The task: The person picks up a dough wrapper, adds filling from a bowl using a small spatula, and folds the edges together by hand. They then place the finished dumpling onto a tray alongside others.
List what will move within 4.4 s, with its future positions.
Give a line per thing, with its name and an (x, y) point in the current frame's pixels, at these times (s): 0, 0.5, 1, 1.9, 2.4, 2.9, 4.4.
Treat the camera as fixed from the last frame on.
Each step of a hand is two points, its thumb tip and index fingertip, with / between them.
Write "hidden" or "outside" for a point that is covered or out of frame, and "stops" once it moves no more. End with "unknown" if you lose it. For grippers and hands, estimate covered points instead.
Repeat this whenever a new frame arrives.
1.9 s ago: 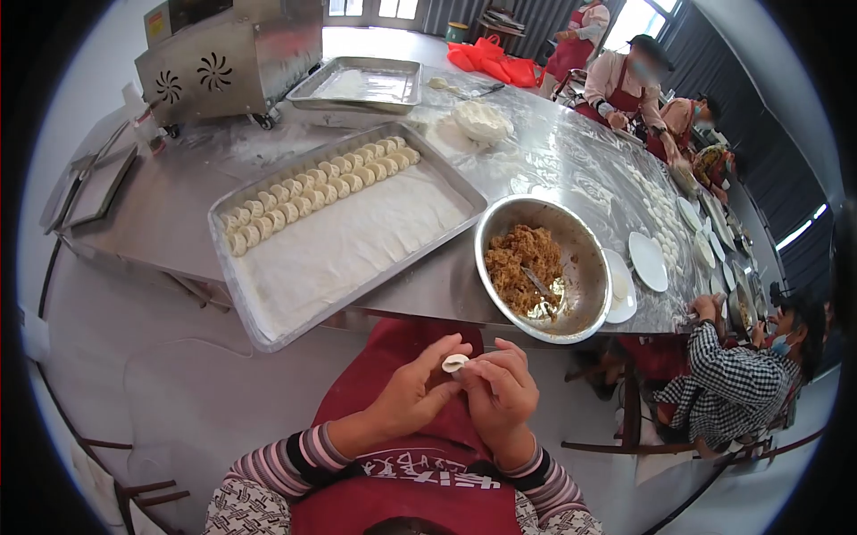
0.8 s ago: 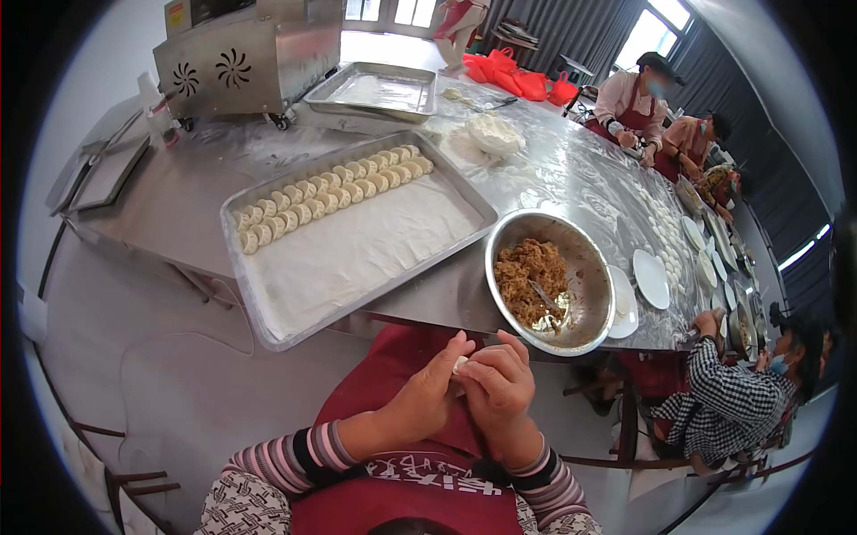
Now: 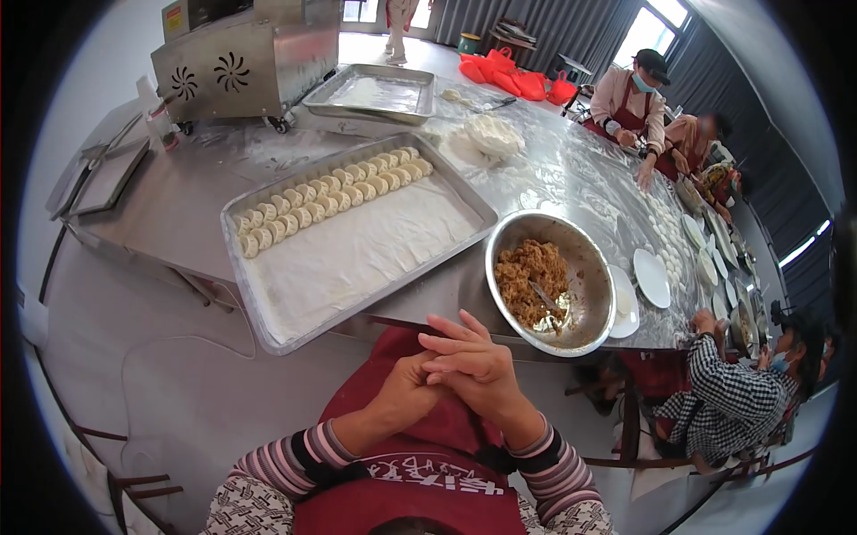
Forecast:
pleated dumpling: (456, 388) (442, 379) (428, 369) (440, 360) (452, 355) (458, 354) hidden
left hand: (456, 381)/(466, 359) (454, 375)/(460, 349) (455, 372)/(455, 340) (464, 368)/(465, 336) (470, 365)/(467, 335) (440, 345)/(469, 331) (375, 309)/(435, 329)
right hand: (430, 384)/(426, 363) (431, 380)/(427, 360) (429, 378)/(429, 358) (441, 374)/(446, 347) (454, 361)/(464, 332) (458, 360)/(460, 335) (402, 377)/(393, 365)

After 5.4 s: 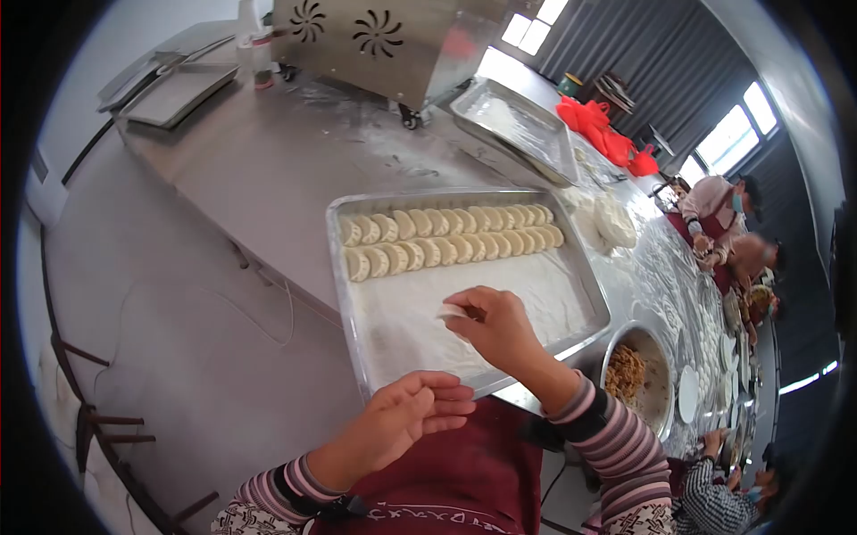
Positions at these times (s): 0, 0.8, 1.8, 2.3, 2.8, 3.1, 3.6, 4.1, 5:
pleated dumpling: (454, 316) (363, 298) (369, 305) stops
dough wrapper / dumpling: hidden hidden hidden hidden hidden hidden (664, 404) (642, 417) (569, 453)
left hand: (430, 390)/(455, 382) (365, 431)/(378, 414) (566, 466)/(572, 453) (596, 454)/(597, 442) (588, 443)/(588, 433) (591, 436)/(592, 425) (600, 444)/(603, 431) (658, 448)/(671, 416) (577, 455)/(578, 441)
right hand: (450, 316)/(451, 306) (365, 290)/(375, 291) (640, 491)/(644, 486) (664, 412)/(664, 410) (653, 394)/(655, 394) (653, 393)/(657, 393) (667, 397)/(666, 399) (652, 427)/(657, 427) (635, 416)/(639, 410)

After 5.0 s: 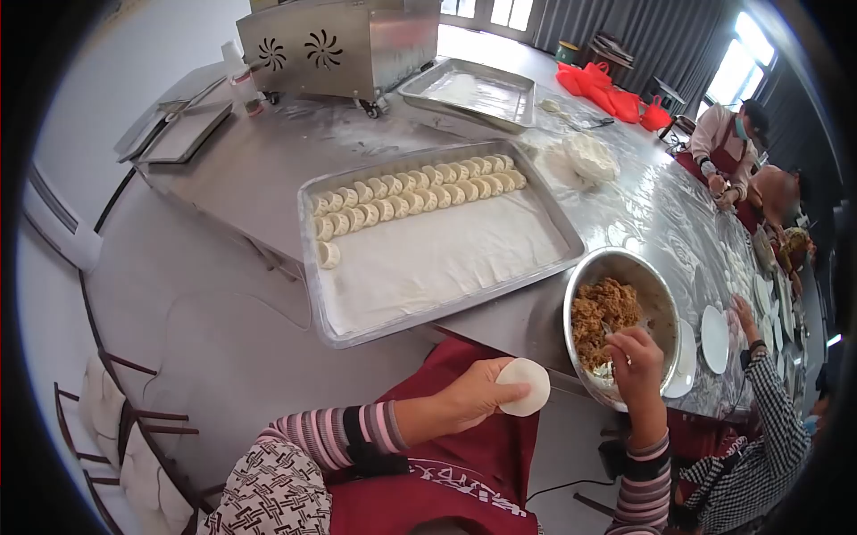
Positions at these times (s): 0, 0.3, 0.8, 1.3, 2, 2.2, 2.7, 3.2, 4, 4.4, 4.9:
dough wrapper / dumpling: (522, 387) (528, 396) (540, 358) (546, 356) (579, 350) (574, 350) (567, 351) (558, 353) (543, 354) (562, 347) (553, 344)
small metal spatula: hidden hidden (619, 355) (610, 360) (591, 375) (581, 390) (578, 386) (614, 370) (617, 359) (581, 372) (577, 381)
left hand: (529, 387)/(537, 374) (535, 399)/(541, 384) (544, 352)/(550, 346) (547, 342)/(557, 342) (562, 312)/(591, 327) (555, 313)/(584, 326) (543, 314)/(579, 330) (540, 311)/(577, 331) (528, 316)/(555, 333) (544, 308)/(577, 327) (532, 306)/(564, 322)
right hand: (610, 347)/(612, 339) (615, 333)/(616, 330) (624, 353)/(627, 349) (614, 368)/(614, 361) (586, 420)/(592, 411) (577, 443)/(586, 435) (568, 440)/(574, 430) (661, 378)/(650, 376) (638, 368)/(632, 365) (576, 425)/(581, 415) (574, 434)/(579, 426)

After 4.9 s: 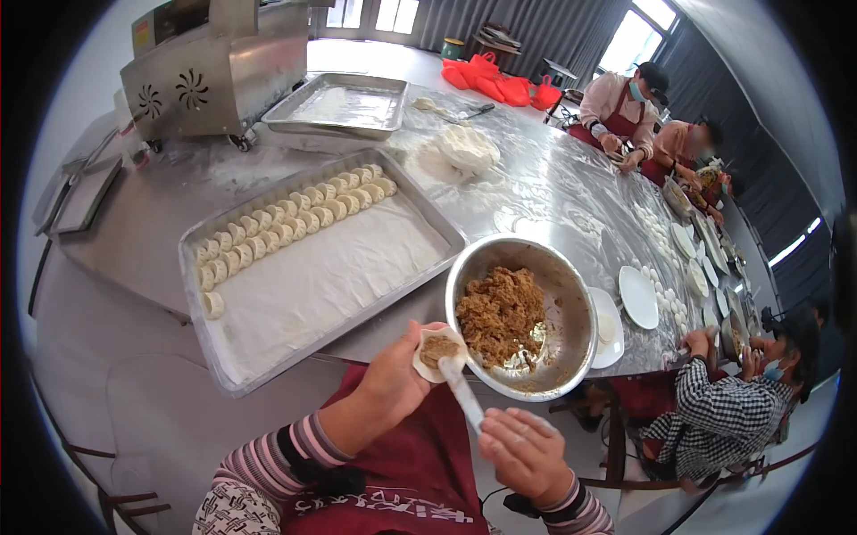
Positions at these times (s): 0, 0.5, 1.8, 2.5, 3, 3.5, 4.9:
dough wrapper / dumpling: (439, 354) (422, 393) (410, 430) (409, 435) (411, 428) stops
small metal spatula: (463, 393) (496, 364) stops
left hand: (406, 320)/(447, 328) (388, 351)/(435, 364) (422, 441)/(426, 413) (421, 445)/(429, 422) (418, 438)/(427, 411) (419, 434)/(422, 409) (416, 438)/(426, 403)
right hand: (482, 444)/(484, 435) (463, 412)/(479, 384) (432, 439)/(437, 432) stops

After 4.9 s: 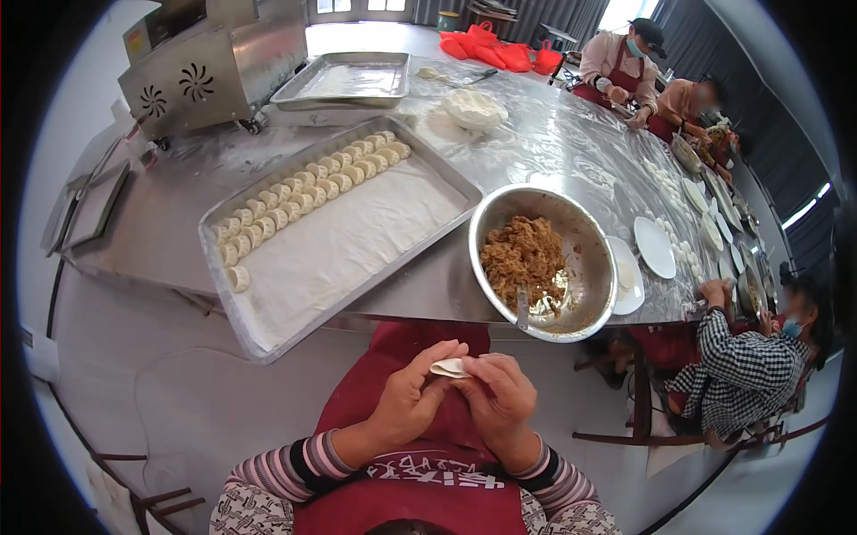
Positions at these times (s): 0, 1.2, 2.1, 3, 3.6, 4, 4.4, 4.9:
dough wrapper / dumpling: (450, 368) (447, 369) (444, 376) (504, 341) (501, 344) (481, 341) (460, 339) (452, 340)
left hand: (449, 382)/(457, 344) (448, 384)/(450, 337) (446, 373)/(459, 366) (503, 331)/(518, 327) (498, 334)/(512, 315) (487, 351)/(495, 328) (479, 348)/(481, 313) (476, 346)/(475, 314)
right hand: (460, 377)/(471, 366) (453, 380)/(453, 372) (437, 376)/(432, 356) (495, 309)/(494, 299) (488, 331)/(485, 304) (464, 348)/(462, 332) (461, 351)/(459, 326) (454, 354)/(453, 335)

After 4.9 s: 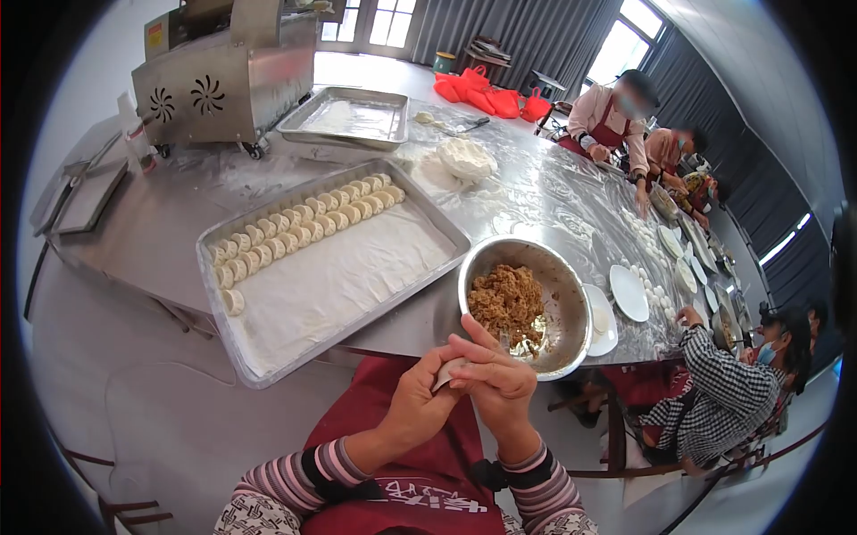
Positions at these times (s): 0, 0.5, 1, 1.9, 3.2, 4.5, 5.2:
dough wrapper / dumpling: (447, 374) (449, 372) (459, 371) (438, 391) hidden (243, 292) (221, 284)
left hand: (469, 380)/(468, 352) (472, 385)/(472, 351) (469, 388)/(472, 350) (418, 356)/(468, 371) (320, 323)/(382, 339) (224, 362)/(262, 363) (280, 382)/(320, 380)
right hand: (448, 387)/(449, 369) (450, 384)/(453, 358) (468, 369)/(474, 349) (448, 395)/(442, 375) (358, 400)/(351, 385) (246, 288)/(254, 287) (443, 345)/(444, 323)

